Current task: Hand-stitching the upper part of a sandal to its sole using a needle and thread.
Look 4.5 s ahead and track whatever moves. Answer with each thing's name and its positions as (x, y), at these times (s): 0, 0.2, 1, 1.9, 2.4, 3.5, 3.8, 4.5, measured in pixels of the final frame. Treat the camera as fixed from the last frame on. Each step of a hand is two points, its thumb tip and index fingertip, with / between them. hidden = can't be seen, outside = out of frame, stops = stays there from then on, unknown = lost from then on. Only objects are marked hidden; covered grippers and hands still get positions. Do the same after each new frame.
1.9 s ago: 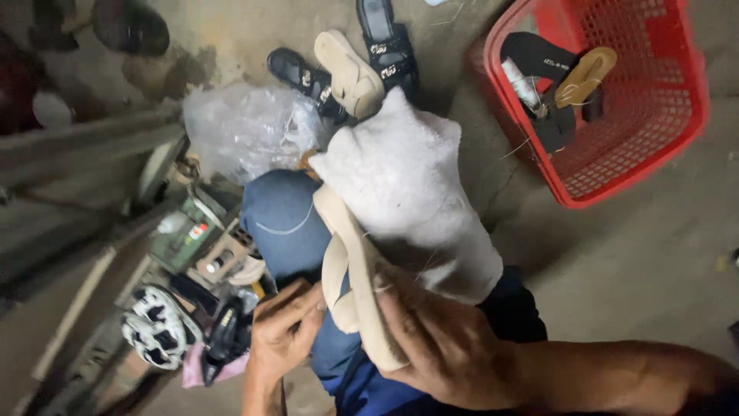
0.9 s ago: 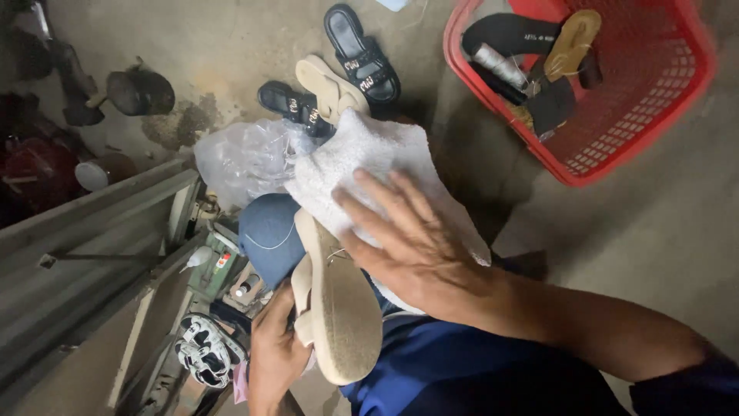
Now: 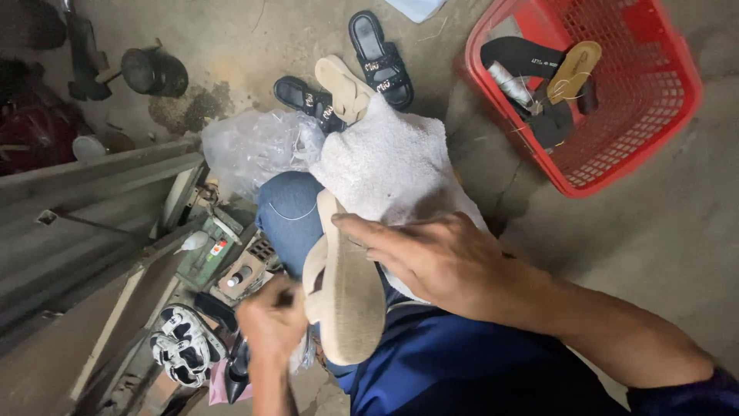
beige cross-strap sandal: (344, 280) (345, 277) (366, 260) (372, 229) (340, 260) (386, 211) (383, 211) (361, 253)
wooden-handled stitching awl: (284, 299) (263, 327) (321, 335) (311, 293) (236, 392) (369, 230) (370, 225) hidden
white sewing thread: (352, 243) (307, 281) (352, 279) (349, 242) (444, 189) (322, 237) stops
left hand: (309, 288)/(292, 288) (291, 302)/(275, 313) (336, 298)/(331, 329) (340, 285)/(337, 285) (241, 362)/(251, 369) (367, 268)/(361, 238) (367, 264)/(361, 230) (328, 294)/(332, 271)
right hand: (379, 256)/(347, 213) (390, 251)/(367, 235) (403, 302)/(397, 220) (431, 231)/(447, 228) (633, 70)/(610, 132) (474, 195)/(449, 183) (471, 193)/(446, 186) (382, 308)/(387, 255)

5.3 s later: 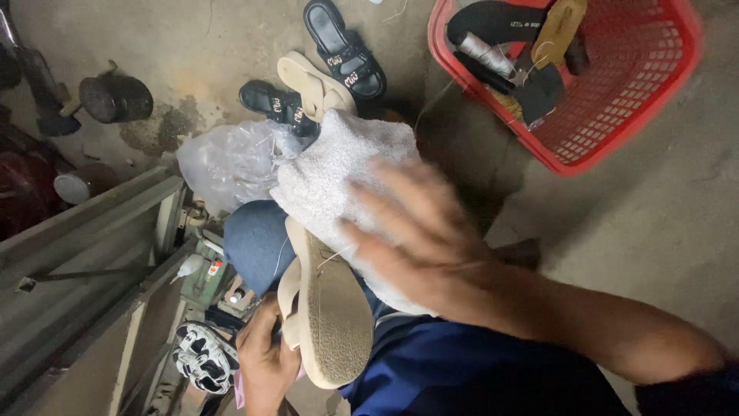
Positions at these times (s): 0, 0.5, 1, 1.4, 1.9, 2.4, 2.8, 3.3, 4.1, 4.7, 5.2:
beige cross-strap sandal: (326, 303) (327, 305) (313, 326) (315, 317) (348, 281) (359, 254) (363, 246) (343, 273) (387, 214) (372, 219) (364, 220)
wooden-handled stitching awl: hidden (293, 322) (256, 349) (285, 342) (314, 320) (330, 284) (342, 274) (341, 277) (338, 284) (349, 245) (336, 251)
white sewing thread: (330, 258) (339, 258) (337, 267) (326, 268) (349, 267) (342, 250) (348, 262) (322, 335) (277, 252) stops
left hand: (302, 322)/(294, 300) (319, 312)/(312, 294) (280, 326)/(268, 336) (308, 318)/(311, 336) (327, 307)/(331, 299) (330, 266)/(325, 269) (338, 257)/(341, 258) (329, 374)/(331, 388) (340, 335)/(329, 304) (351, 290)/(340, 251) (333, 299)/(331, 261)
right hand: (362, 237)/(351, 215) (360, 285)/(339, 273) (357, 293)/(321, 263) (410, 361)/(390, 367) (384, 297)/(367, 236) (407, 238)/(426, 243) (419, 225)/(426, 240) (439, 264)/(424, 237) (457, 199)/(431, 176) (451, 194)/(418, 173) (421, 245)/(404, 194)

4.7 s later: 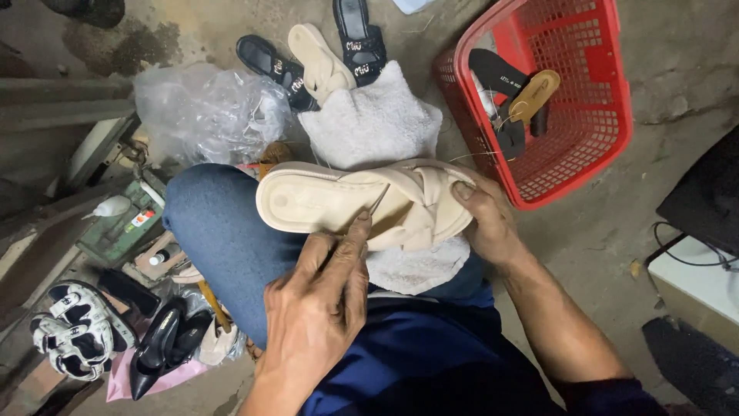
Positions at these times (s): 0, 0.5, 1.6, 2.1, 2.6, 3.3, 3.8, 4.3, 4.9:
beige cross-strap sandal: (367, 203) (364, 199) (329, 235) (282, 275) (276, 271) (301, 267) (325, 264) (344, 263) (326, 269)
wooden-handled stitching awl: (371, 211) (350, 216) hidden hidden hidden hidden hidden hidden (239, 304)
white sewing thread: (346, 180) (346, 180) (346, 180) (346, 180) (323, 258) (330, 239) (333, 247) (333, 247) (338, 268)
left hand: (358, 258)/(362, 215) (332, 265)/(344, 224) (282, 271)/(296, 247) (245, 287)/(246, 261) (223, 295)/(248, 263) (242, 289)/(256, 263) (287, 287)/(291, 269) (278, 300)/(290, 277) (281, 287)/(288, 279)
right hand: (462, 195)/(429, 170) (426, 234)/(420, 182) (350, 285)/(365, 236) (389, 240)/(404, 229) (387, 319)/(376, 321) (347, 351)/(351, 287) (335, 333)/(347, 279) (366, 312)/(360, 278) (395, 304)/(393, 266)

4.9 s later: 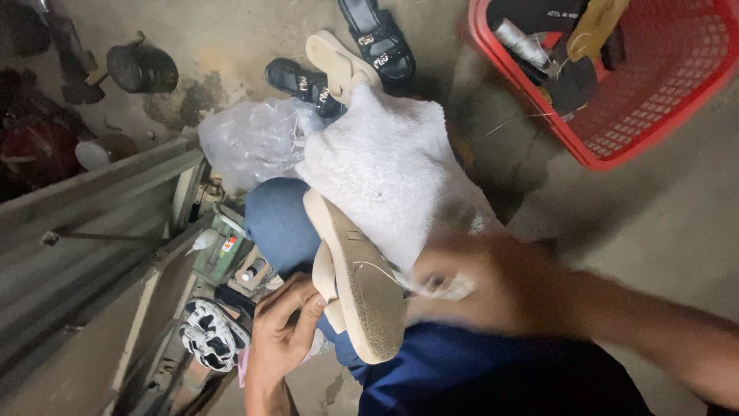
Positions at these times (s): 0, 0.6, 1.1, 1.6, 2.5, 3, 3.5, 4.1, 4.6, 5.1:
beige cross-strap sandal: (356, 277) (347, 277) (345, 288) (341, 287) (406, 226) (394, 223) (394, 231) (359, 256) (359, 256) (363, 237)
wooden-handled stitching awl: (293, 318) (301, 311) (302, 304) (295, 318) (361, 261) (376, 249) (366, 255) (299, 319) (330, 334) (330, 271)
white sewing thread: (379, 269) (371, 286) (369, 277) (414, 314) (365, 229) (359, 207) (374, 234) (487, 227) (362, 279) (413, 234)
left hand: (328, 296)/(332, 288) (324, 308)/(332, 285) (327, 301)/(305, 296) (318, 304)/(315, 320) (360, 253)/(359, 258) (376, 236)/(378, 220) (372, 247)/(366, 245) (323, 306)/(323, 297) (350, 317)/(356, 296) (340, 321)/(317, 284)
right hand: (433, 301)/(425, 262) (413, 331)/(396, 326) (383, 299)/(354, 255) (439, 373)/(422, 383) (471, 232)/(497, 224) (478, 197)/(508, 220) (455, 228)/(491, 235) outside (434, 321)/(423, 228) (446, 272)/(407, 242)

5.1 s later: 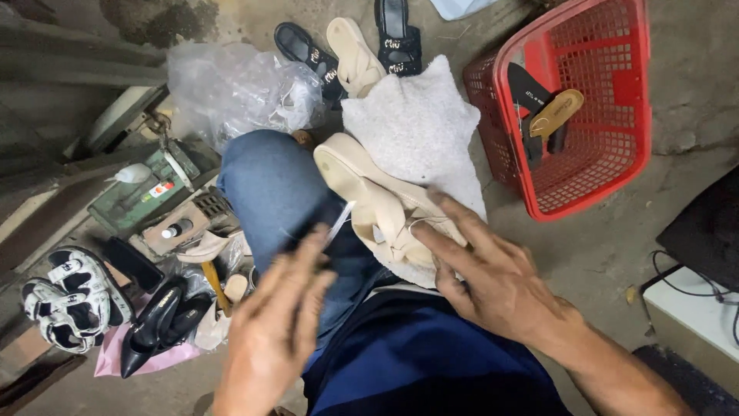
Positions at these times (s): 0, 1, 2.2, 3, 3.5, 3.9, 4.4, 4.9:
beige cross-strap sandal: (388, 206) (379, 204) (369, 224) (346, 232) (377, 220) (376, 225) (369, 228) (368, 218)
wooden-handled stitching awl: (333, 231) (381, 235) (364, 241) (304, 249) (326, 251) (239, 288) (282, 284) (307, 253)
white sewing thread: (425, 221) (413, 222) (413, 222) (388, 231) (347, 243) (321, 251) (398, 230) (362, 236)
left hand: (322, 287)/(319, 240) (358, 281)/(373, 236) (348, 258)/(369, 232) (316, 254)/(312, 243) (351, 284)/(335, 245) (289, 288)/(244, 283) (313, 276)/(306, 262) (327, 259)/(337, 251)
right hand: (439, 265)/(423, 224) (435, 268)/(408, 237) (387, 283)/(408, 224) (409, 249)/(407, 240) (410, 240)/(396, 213) (414, 240)/(410, 207) (450, 265)/(451, 217) (374, 285)/(387, 243)

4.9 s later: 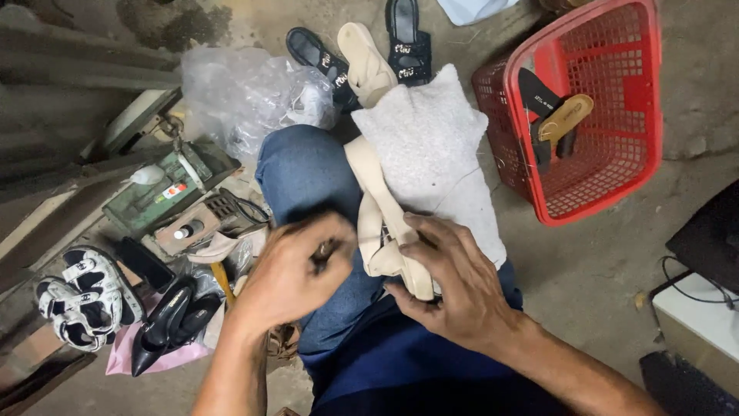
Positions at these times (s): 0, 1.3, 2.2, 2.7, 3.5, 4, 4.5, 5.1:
beige cross-strap sandal: (387, 220) (380, 217) (377, 221) (370, 234) (370, 234) (370, 234) (393, 231) (389, 228)
wooden-handled stitching awl: (323, 252) (367, 254) (347, 253) (356, 292) (280, 307) (282, 296) (332, 305) (376, 270)
white sewing thread: (379, 237) (417, 227) (368, 237) (388, 258) (339, 275) (332, 263) (459, 283) hidden
left hand: (343, 258)/(353, 251) (347, 312)/(354, 266) (340, 295)/(336, 264) (385, 293)/(379, 252) (318, 293)/(321, 283) (285, 279)/(302, 273) (358, 288)/(371, 277) (333, 322)/(351, 272)
right hand: (388, 287)/(405, 245) (393, 301)/(403, 285) (384, 286)/(371, 245) (414, 364)/(391, 304) (502, 205)/(521, 171) (420, 328)/(428, 253) (424, 306)/(451, 284) (454, 238)/(459, 279)

